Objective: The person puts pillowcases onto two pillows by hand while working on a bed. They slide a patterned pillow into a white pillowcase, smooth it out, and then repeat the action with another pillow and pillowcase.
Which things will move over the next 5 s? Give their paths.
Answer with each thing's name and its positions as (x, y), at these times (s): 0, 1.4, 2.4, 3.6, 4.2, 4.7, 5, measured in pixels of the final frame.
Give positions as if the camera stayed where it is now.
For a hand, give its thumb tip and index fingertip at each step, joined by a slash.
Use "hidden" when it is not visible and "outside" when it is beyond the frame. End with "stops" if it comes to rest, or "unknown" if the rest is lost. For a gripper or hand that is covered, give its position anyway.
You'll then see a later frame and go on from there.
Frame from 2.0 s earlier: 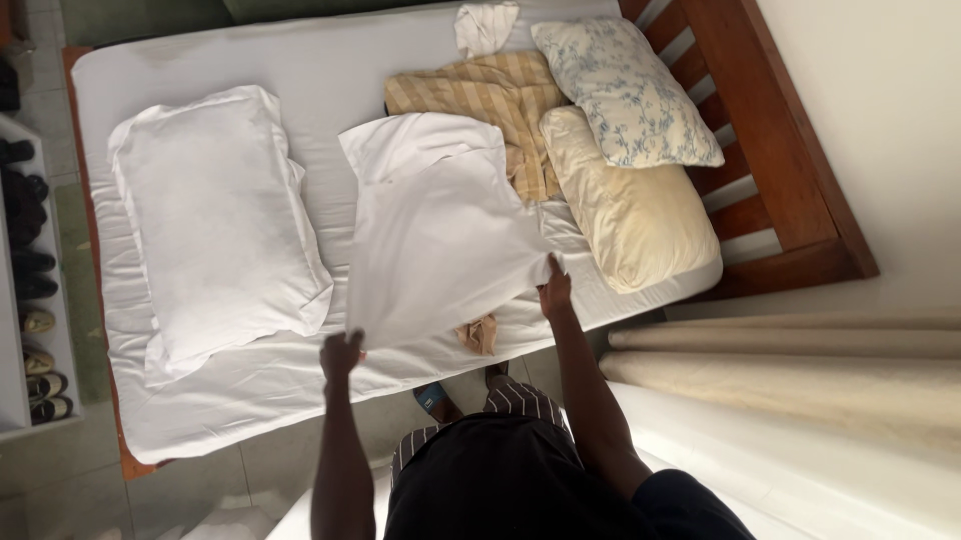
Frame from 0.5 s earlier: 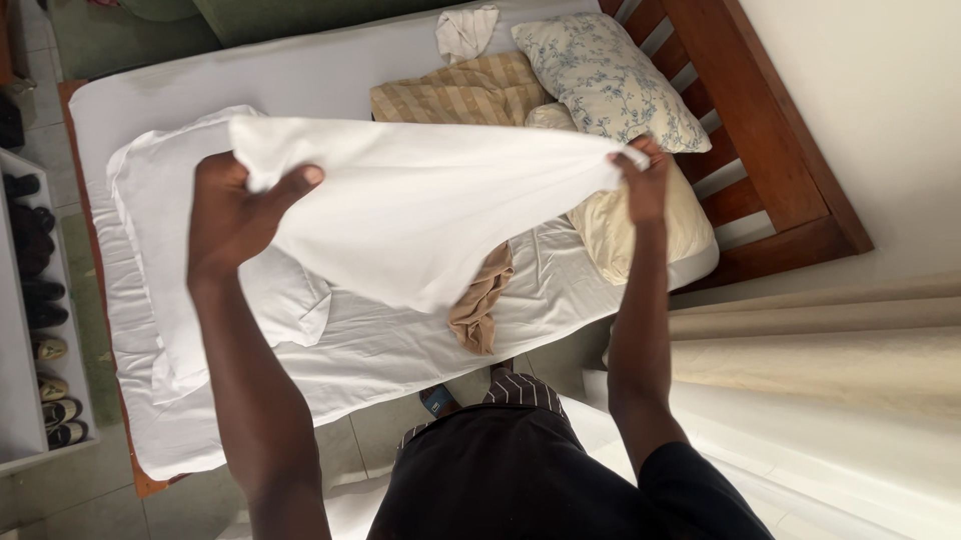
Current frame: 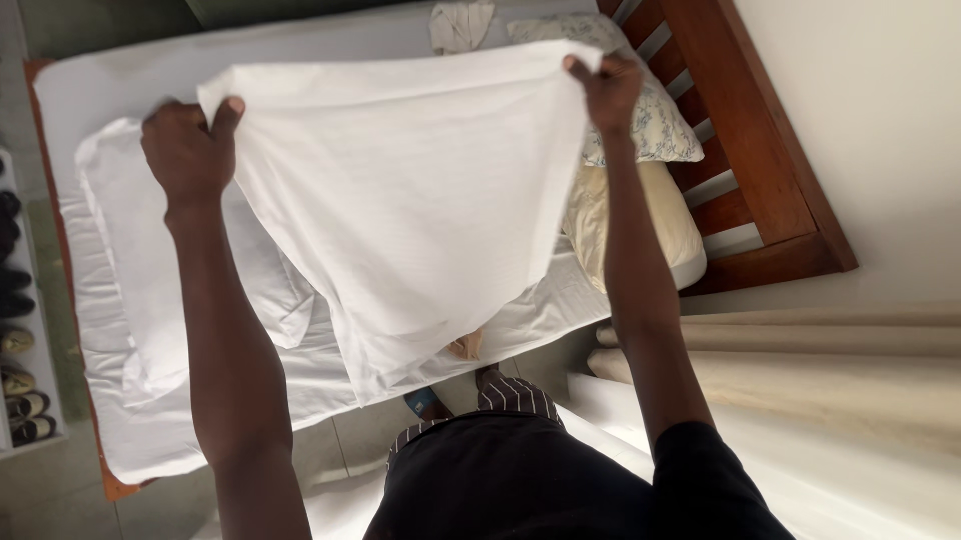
white pillowcase: (413, 195) (369, 195) (369, 195) (384, 202) (382, 206) (390, 199) (391, 201)
blue floral pillow: (649, 108) (619, 89) (469, 152) (392, 335) (397, 358) (394, 296) (381, 327)
left hand: (238, 104)/(206, 145) (589, 154)/(583, 140) (392, 248)/(369, 209) (447, 388)/(428, 338) (447, 281)/(433, 267) (370, 259)/(351, 258) (468, 299)/(446, 257)
right hand: (570, 59)/(578, 77) (663, 194)/(626, 193) (487, 222)/(482, 214) (454, 229)/(449, 245) (468, 244)/(453, 251) (479, 251)/(475, 261) (468, 266)/(469, 267)

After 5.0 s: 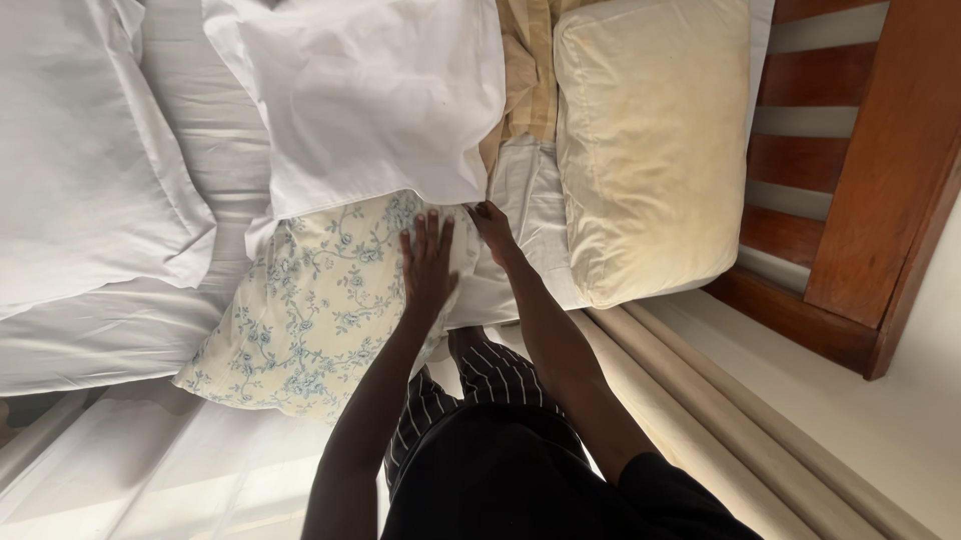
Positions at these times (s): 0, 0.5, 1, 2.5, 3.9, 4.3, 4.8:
white pillowcase: (378, 98) (379, 100) (379, 88) (345, 110) (369, 113) (379, 132) (311, 150)
blue floral pillow: (338, 300) (324, 299) (317, 281) (419, 286) (391, 275) (383, 282) (368, 302)
left hand: (457, 269)/(441, 214) (423, 228)/(427, 181) (418, 202)/(411, 164) (364, 218)/(365, 212) (464, 172)/(458, 161) (484, 209)/(483, 206) (483, 248)/(481, 235)
right hand: (469, 207)/(471, 206) (470, 237)/(476, 240) (429, 278)/(431, 272) (375, 161)/(370, 142) (422, 218)/(443, 179) (413, 249)/(432, 213) (435, 243)/(456, 213)

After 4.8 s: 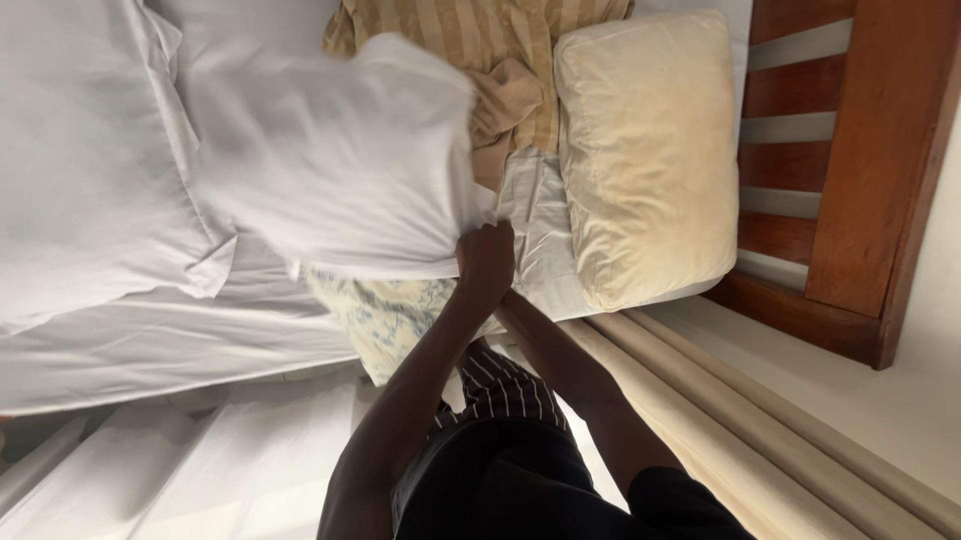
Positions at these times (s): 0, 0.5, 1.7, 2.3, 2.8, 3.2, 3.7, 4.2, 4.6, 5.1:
white pillowcase: (345, 158) (342, 150) (446, 136) (465, 121) (479, 125) (466, 148) (430, 159) (413, 155) (390, 141) (332, 155)
blue floral pillow: (390, 307) (420, 295) (439, 279) (469, 280) (480, 293) (476, 304) (436, 296) (442, 285) (428, 287) (396, 291)
left hand: (504, 246)/(502, 233) (429, 172)/(411, 162) (377, 202)/(356, 180) (476, 197)/(473, 178) (508, 215)/(508, 193) (448, 261)/(453, 236) (464, 252)/(460, 216) (497, 195)/(493, 186) (489, 188)/(479, 192) (476, 223)/(472, 219)
right hand: (453, 249)/(472, 221) (390, 227)/(404, 192) (447, 217)/(453, 211) (463, 173)/(470, 157) (464, 98)/(468, 78) (480, 138)/(488, 122) (470, 198)/(471, 189) (450, 215)/(449, 199) (420, 197)/(418, 181) (418, 192)/(412, 179)

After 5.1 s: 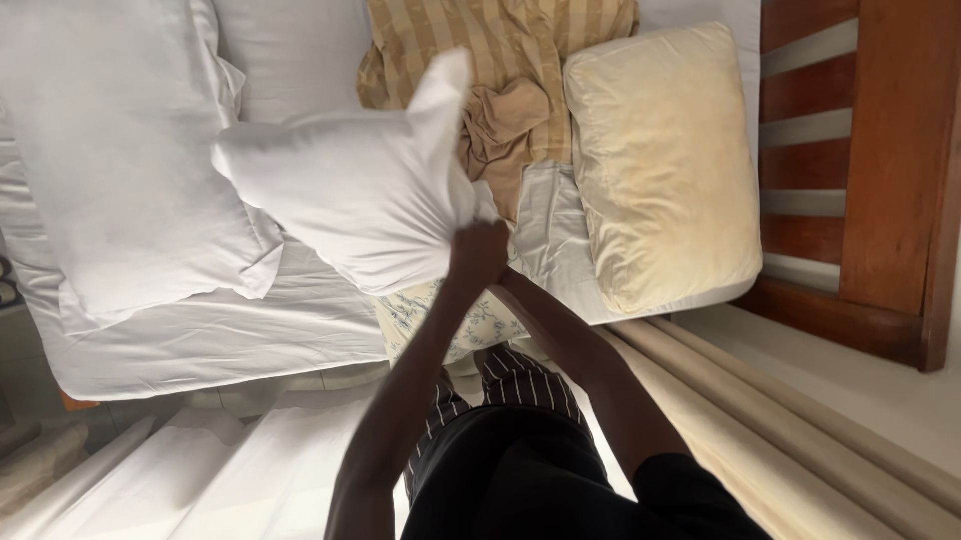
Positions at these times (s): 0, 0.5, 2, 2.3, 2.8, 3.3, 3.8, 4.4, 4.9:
white pillowcase: (368, 187) (429, 138) (448, 164) (446, 190) (423, 196) (393, 210) (367, 198) (376, 203) (342, 253)
blue floral pillow: (428, 312) (452, 286) (465, 271) (491, 318) (404, 274) (350, 360) (403, 284) (392, 319) (410, 293)
left hand: (500, 244)/(496, 241) (483, 270)/(467, 235) (442, 259)/(428, 235) (500, 357)/(485, 323) (386, 328)/(397, 319) (358, 339)/(353, 315) (338, 380)/(316, 367) (368, 320)/(361, 323) (361, 309)/(369, 300)
right hand: (446, 217)/(441, 206) (487, 182)/(475, 185) (528, 353)/(531, 343) (515, 349)/(510, 343) (457, 392)/(449, 379) (370, 400)/(329, 348) (415, 278)/(424, 233) (409, 316)/(407, 261) (444, 275)/(435, 234)

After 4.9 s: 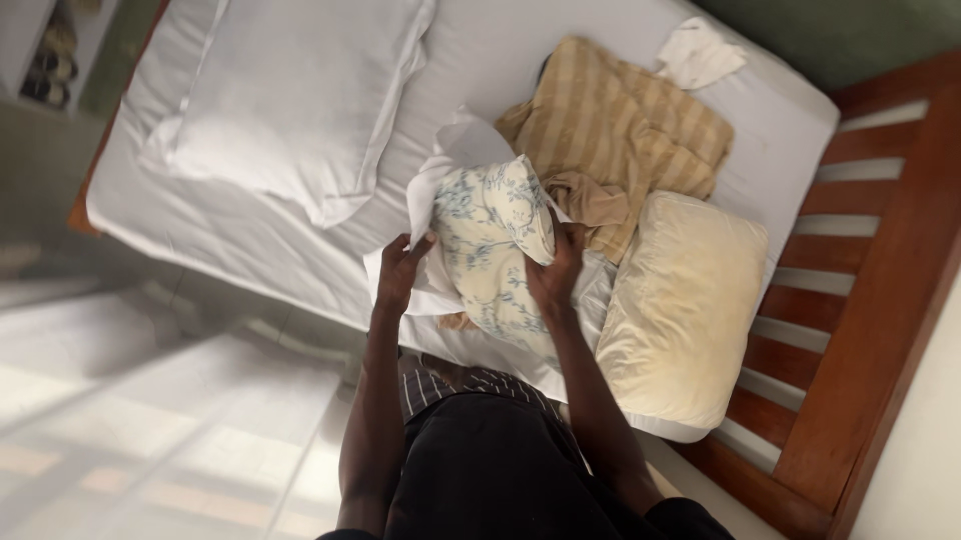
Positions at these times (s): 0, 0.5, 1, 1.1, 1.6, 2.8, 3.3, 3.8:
white pillowcase: (435, 187) (465, 153) (462, 155) (480, 146) (602, 142) (497, 250) (482, 231) (480, 239)
blue floral pillow: (493, 240) (489, 226) (457, 294) (462, 301) (537, 254) (460, 254) (449, 235) (471, 253)
left hand: (422, 239)/(427, 239) (475, 215)/(467, 186) (468, 233)/(468, 210) (494, 239)/(490, 220) (521, 229)/(506, 233) (420, 269)/(415, 263) (408, 247)/(382, 226) (448, 253)/(446, 240)
right hand: (524, 242)/(547, 204) (453, 234)/(439, 189) (457, 180)/(477, 150) (495, 183)/(520, 160) (574, 151)/(609, 140) (395, 255)/(403, 237) (395, 222)/(409, 197) (405, 268)/(398, 250)

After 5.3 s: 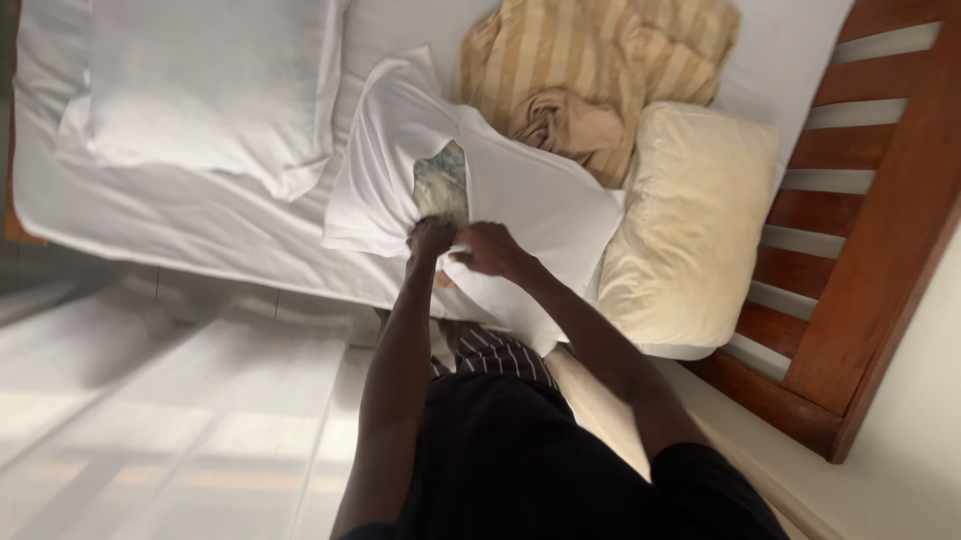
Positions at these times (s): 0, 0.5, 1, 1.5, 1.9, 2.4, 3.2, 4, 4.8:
white pillowcase: (480, 195) (466, 201) (467, 191) (476, 178) (567, 54) (430, 108) (419, 129) (416, 140) (388, 176)
blue floral pillow: (441, 187) (423, 199) (444, 177) (466, 156) hidden hidden hidden hidden hidden
left hand: (454, 226)/(442, 229) (398, 237)/(380, 223) (421, 240)/(430, 233) (415, 197)/(416, 193) (482, 182)/(486, 150) (396, 254)/(364, 235) (346, 257)/(331, 254) (433, 210)/(437, 203) (296, 229)/(306, 216)
right hand: (458, 257)/(461, 247) (471, 183)/(480, 179) (420, 239)/(449, 193) (473, 194)/(488, 171) (656, 146)/(601, 105) (544, 221)/(514, 228) (499, 265)/(499, 269) (492, 213)/(479, 214) (491, 109)/(479, 127)

